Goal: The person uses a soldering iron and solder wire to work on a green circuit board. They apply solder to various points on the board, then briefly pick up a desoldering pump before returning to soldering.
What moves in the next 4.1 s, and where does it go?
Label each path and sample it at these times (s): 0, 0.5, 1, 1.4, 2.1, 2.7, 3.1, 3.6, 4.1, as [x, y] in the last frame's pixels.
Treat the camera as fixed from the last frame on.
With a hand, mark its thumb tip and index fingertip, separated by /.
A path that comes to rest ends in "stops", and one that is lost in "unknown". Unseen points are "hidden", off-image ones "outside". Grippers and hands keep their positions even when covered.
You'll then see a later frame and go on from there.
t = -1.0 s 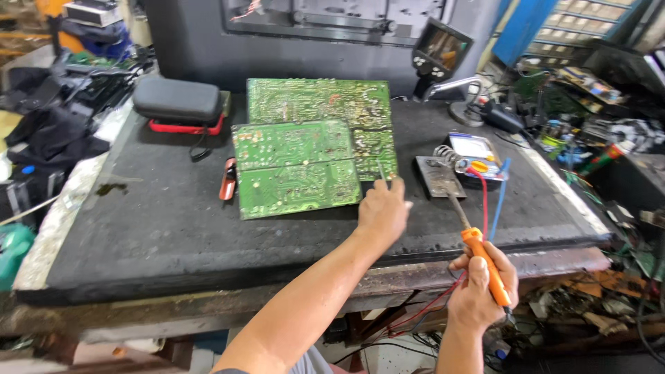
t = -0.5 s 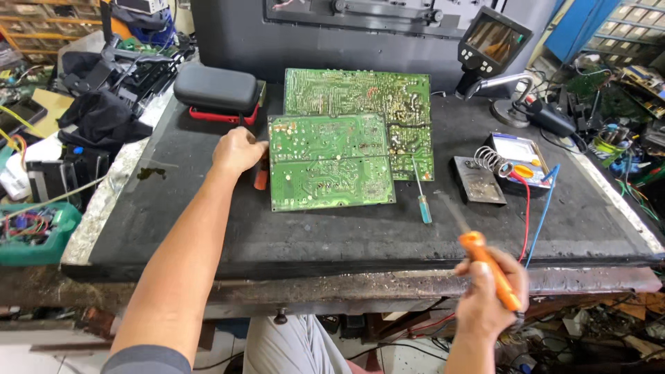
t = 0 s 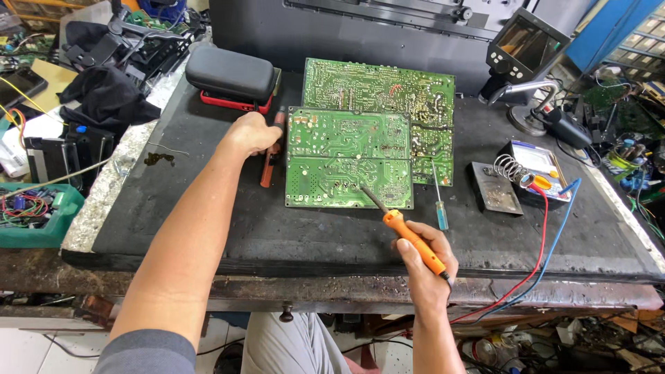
orange soldering iron: [405, 233] [390, 231] [396, 209] stops
red and black desoldering pump: [273, 149] [274, 123] [307, 151] [301, 156] [266, 171] [225, 191] [229, 199] [283, 135] [306, 132]
left hand: [280, 126]/[267, 150] [280, 101]/[286, 106] [316, 136]/[321, 129] [285, 116]/[317, 153] [271, 163]/[244, 142] [221, 181]/[201, 156] [243, 213]/[244, 201] [304, 146]/[299, 130] [323, 134]/[318, 120]
right hand: [403, 241]/[410, 226] [385, 239]/[392, 223] [397, 211]/[400, 202] stops

